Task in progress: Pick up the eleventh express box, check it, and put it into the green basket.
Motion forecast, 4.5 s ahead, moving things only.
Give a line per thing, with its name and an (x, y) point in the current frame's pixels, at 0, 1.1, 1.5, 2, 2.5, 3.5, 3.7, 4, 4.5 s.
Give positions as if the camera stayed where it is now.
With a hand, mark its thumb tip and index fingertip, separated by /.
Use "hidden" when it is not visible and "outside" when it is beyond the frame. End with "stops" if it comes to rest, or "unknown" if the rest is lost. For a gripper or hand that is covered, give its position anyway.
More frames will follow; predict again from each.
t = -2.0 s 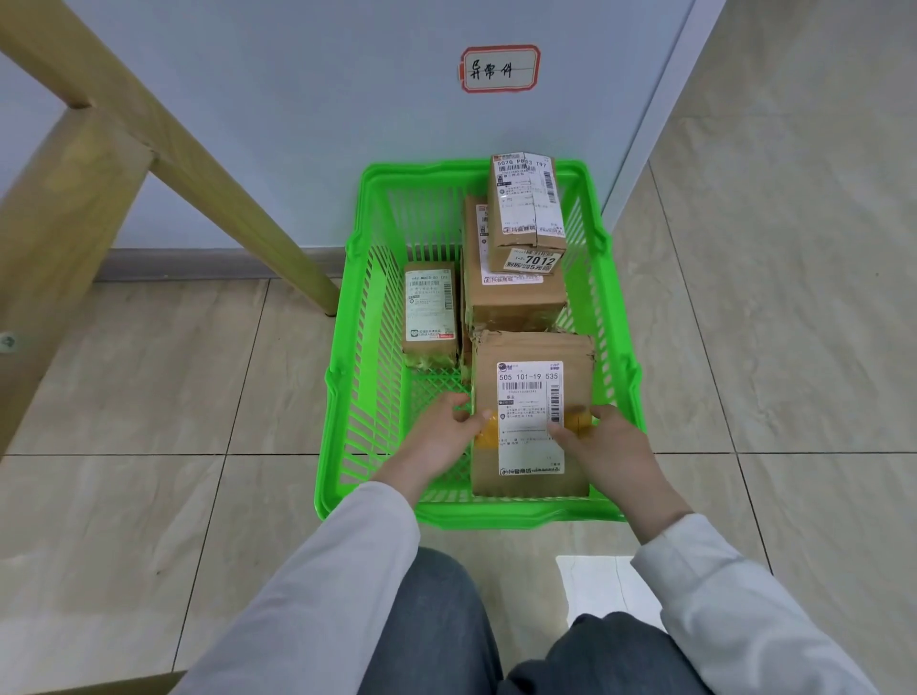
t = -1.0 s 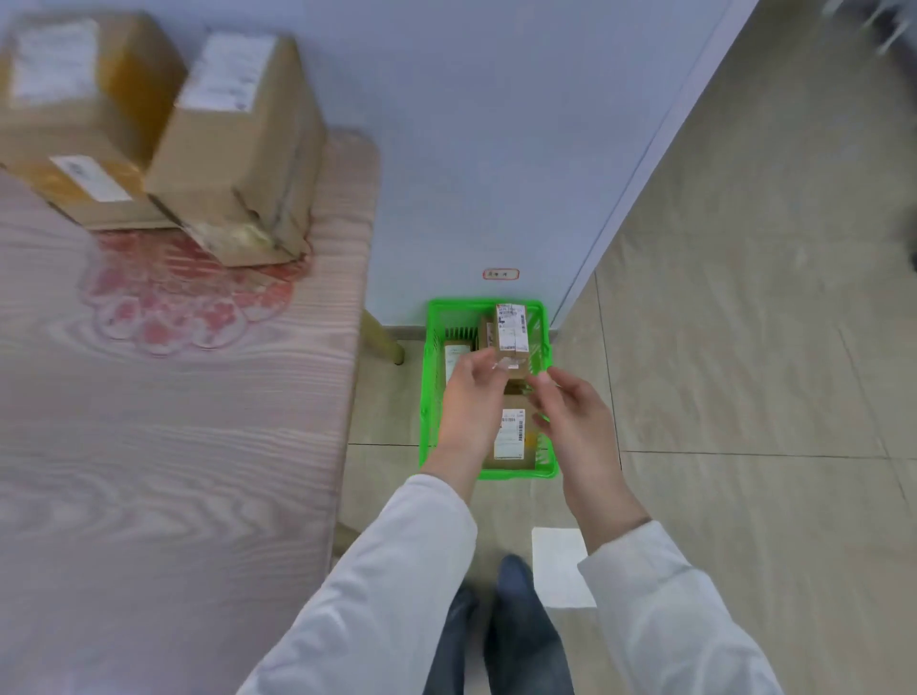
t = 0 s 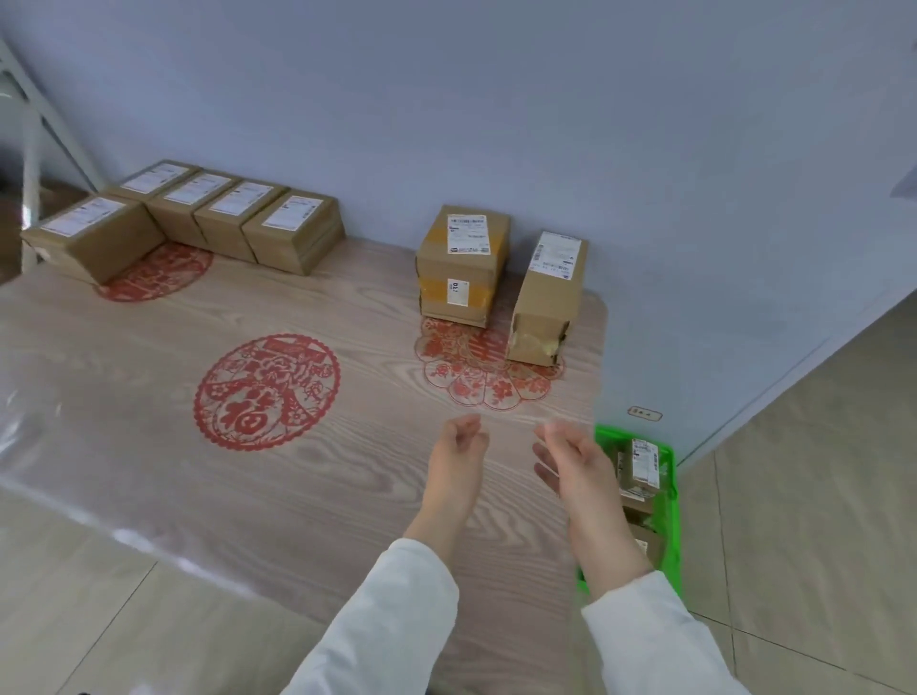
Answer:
long cardboard box with clear tape and white label: (547, 297) (547, 297) (558, 291) (528, 310) (361, 379) (339, 379) (331, 381) (336, 376) (313, 405)
left hand: (483, 428)/(480, 415) (510, 300)/(497, 301) (534, 309)/(525, 303) (490, 357)/(484, 325) (285, 417)/(312, 381) (268, 386)/(236, 358) (276, 408)/(255, 383) (286, 405)/(279, 379) (253, 442)/(278, 396)
right hand: (543, 423)/(539, 421) (562, 297)/(588, 318) (547, 298)/(561, 297) (509, 333)/(527, 339) (347, 408)/(342, 419) (385, 406)/(395, 415) (382, 393)/(410, 396) (388, 366)/(398, 365) (337, 417)/(349, 416)

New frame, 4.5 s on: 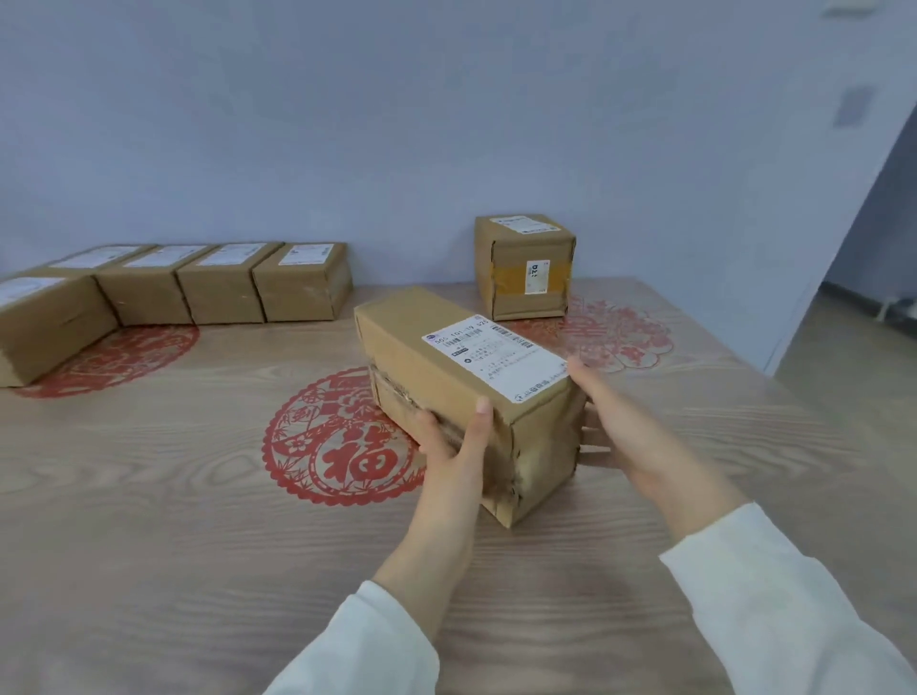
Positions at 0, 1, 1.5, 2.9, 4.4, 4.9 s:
long cardboard box with clear tape and white label: (470, 397) (420, 339) (456, 362) (486, 360) (503, 313) (484, 360)
left hand: (502, 389)/(435, 385) (420, 439)/(361, 363) (441, 445)/(399, 373) (458, 408)/(413, 362) (461, 403)/(459, 356) (471, 436)/(461, 379)
right hand: (559, 357)/(540, 382) (446, 444)/(453, 398) (477, 459)/(491, 415) (490, 419)/(505, 394) (496, 438)/(523, 367) (500, 459)/(503, 383)

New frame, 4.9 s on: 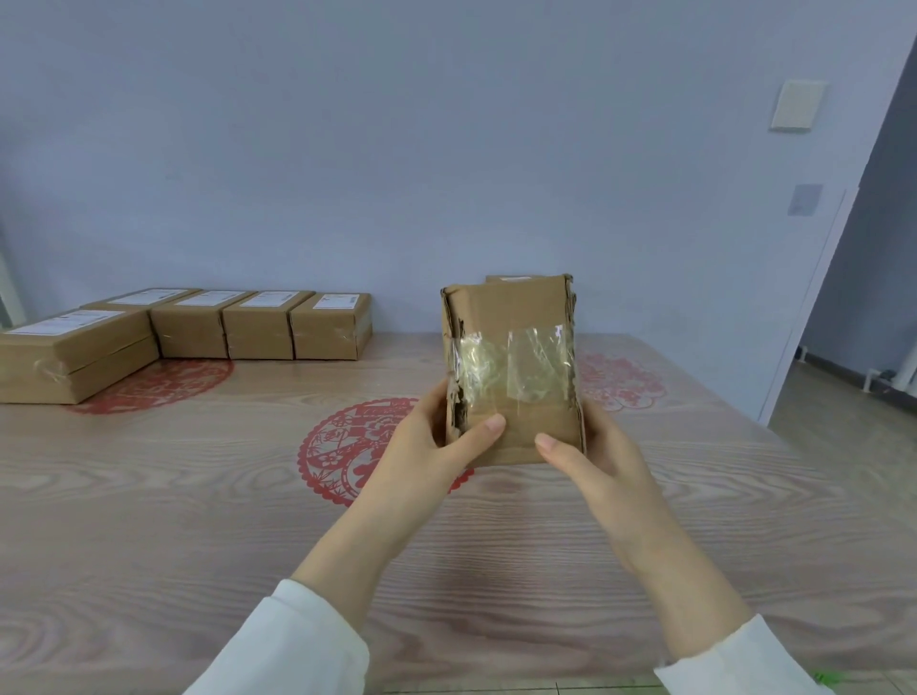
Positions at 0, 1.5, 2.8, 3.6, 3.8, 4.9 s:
long cardboard box with clear tape and white label: (513, 370) (501, 375) (525, 348) (546, 379) (523, 374) (520, 374)
left hand: (508, 419)/(494, 384) (508, 436)/(446, 363) (491, 438)/(440, 374) (511, 440)/(468, 376) (503, 445)/(478, 392) (504, 402)/(457, 341)
right hand: (529, 442)/(527, 390) (521, 447)/(529, 409) (522, 455)/(527, 423) (527, 442)/(540, 412) (521, 437)/(547, 397) (526, 414)/(539, 385)

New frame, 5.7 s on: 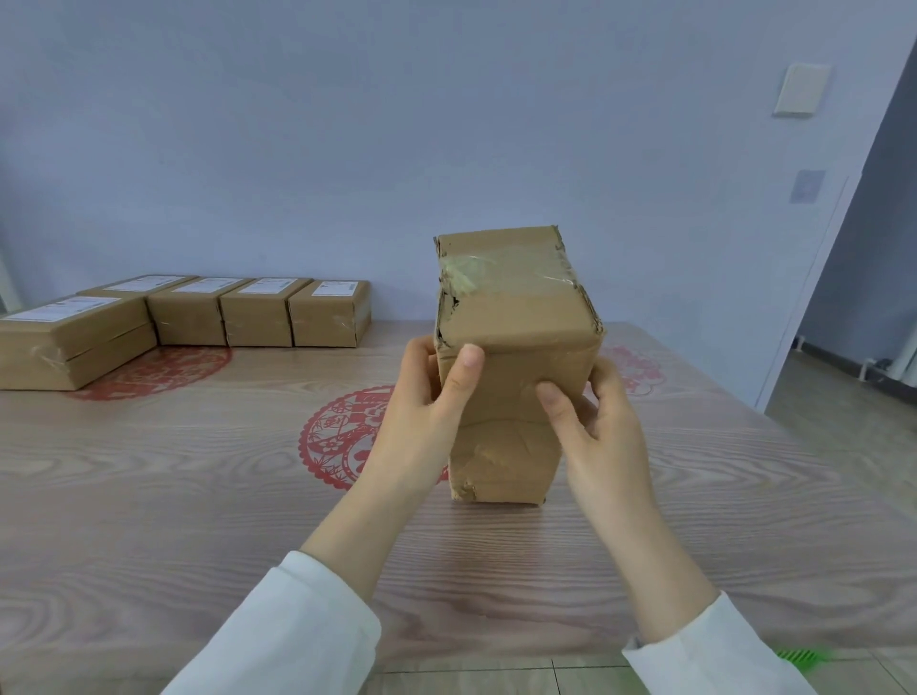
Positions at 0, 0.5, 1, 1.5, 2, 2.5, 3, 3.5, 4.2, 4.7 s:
long cardboard box with clear tape and white label: (514, 355) (521, 340) (515, 359) (502, 369) (507, 375) (521, 394) (516, 386) (524, 386) (523, 394) (521, 385)
left hand: (478, 338)/(475, 339) (485, 375)/(473, 359) (495, 386)/(463, 341) (491, 393)/(458, 347) (491, 397)/(460, 344) (518, 414)/(474, 344) (505, 434)/(476, 396) (511, 426)/(471, 375) (507, 445)/(457, 375) (503, 422)/(449, 374)
right hand: (539, 386)/(546, 367) (549, 369)/(544, 370) (534, 408)/(535, 359) (526, 419)/(534, 364) (531, 421)/(546, 352) (561, 402)/(585, 348) (574, 402)/(584, 390) (549, 428)/(579, 368) (536, 430)/(579, 393) (547, 429)/(572, 383)

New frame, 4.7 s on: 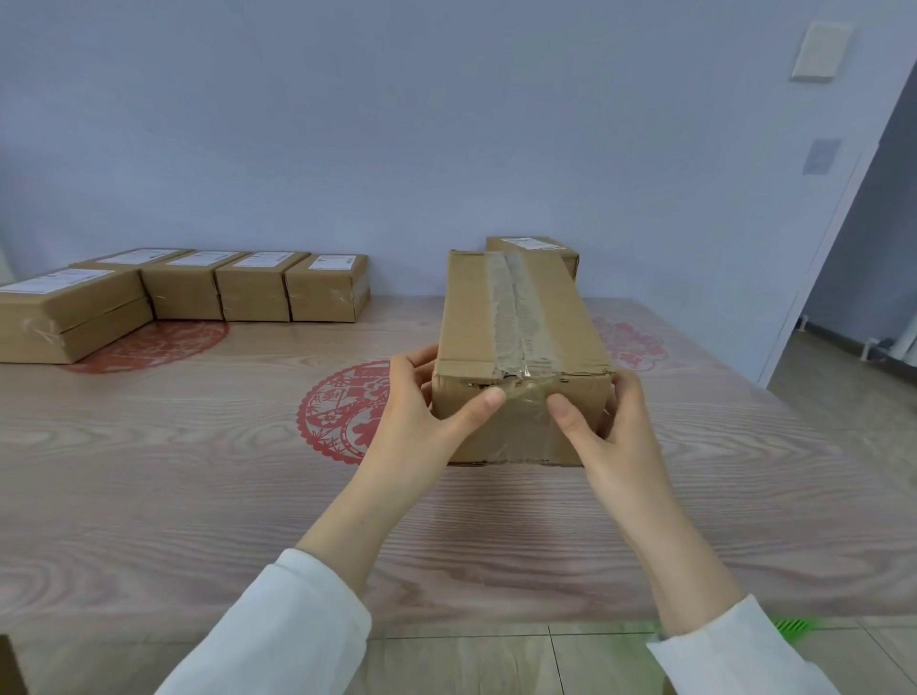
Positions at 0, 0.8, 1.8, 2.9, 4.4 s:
long cardboard box with clear tape and white label: (521, 355) (518, 326) (512, 332) (541, 360) (539, 346)
left hand: (503, 392)/(448, 344) (500, 413)/(443, 339) (503, 391)/(449, 334) (520, 387)/(463, 356) (522, 311)/(457, 224)
right hand: (548, 400)/(574, 355) (531, 412)/(579, 346) (518, 398)/(580, 342) (552, 372)/(592, 358) (571, 301)/(608, 249)

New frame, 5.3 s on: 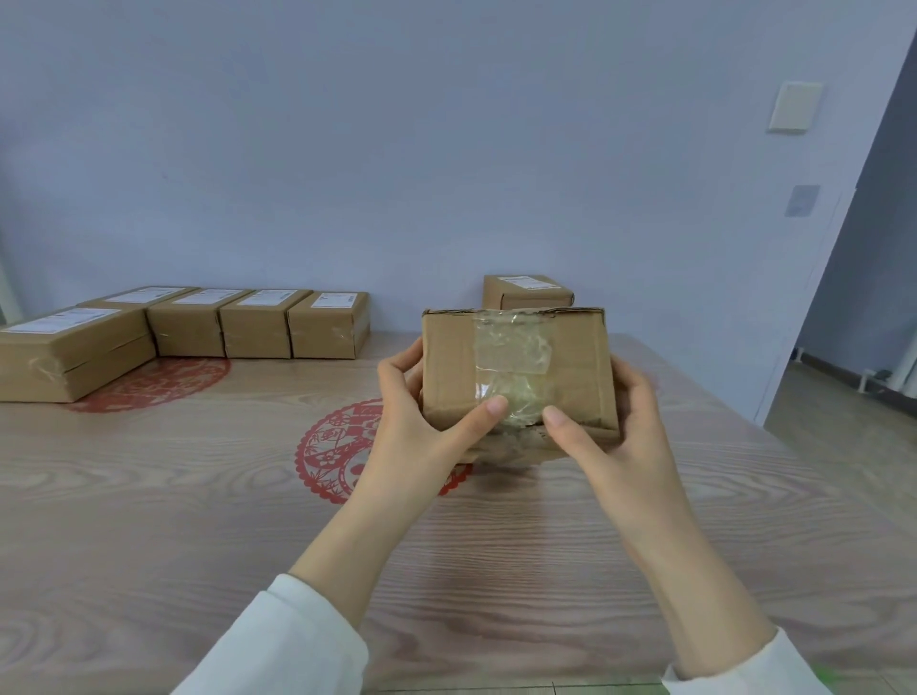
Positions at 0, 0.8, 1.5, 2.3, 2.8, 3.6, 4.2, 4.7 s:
long cardboard box with clear tape and white label: (519, 381) (519, 452) (502, 434) (512, 403) (517, 407) (525, 400) (520, 387) (516, 382)
left hand: (508, 409)/(437, 339) (517, 454)/(440, 365) (476, 446)/(455, 410) (508, 498)/(450, 400) (518, 495)/(456, 415) (504, 411)/(467, 389) (507, 373)/(460, 355) (503, 361)/(461, 332)
right hand: (534, 414)/(580, 351) (533, 434)/(568, 381) (507, 496)/(564, 402) (514, 505)/(570, 397) (529, 466)/(581, 405) (531, 425)/(582, 425) (524, 394)/(584, 360) (526, 363)/(593, 319)

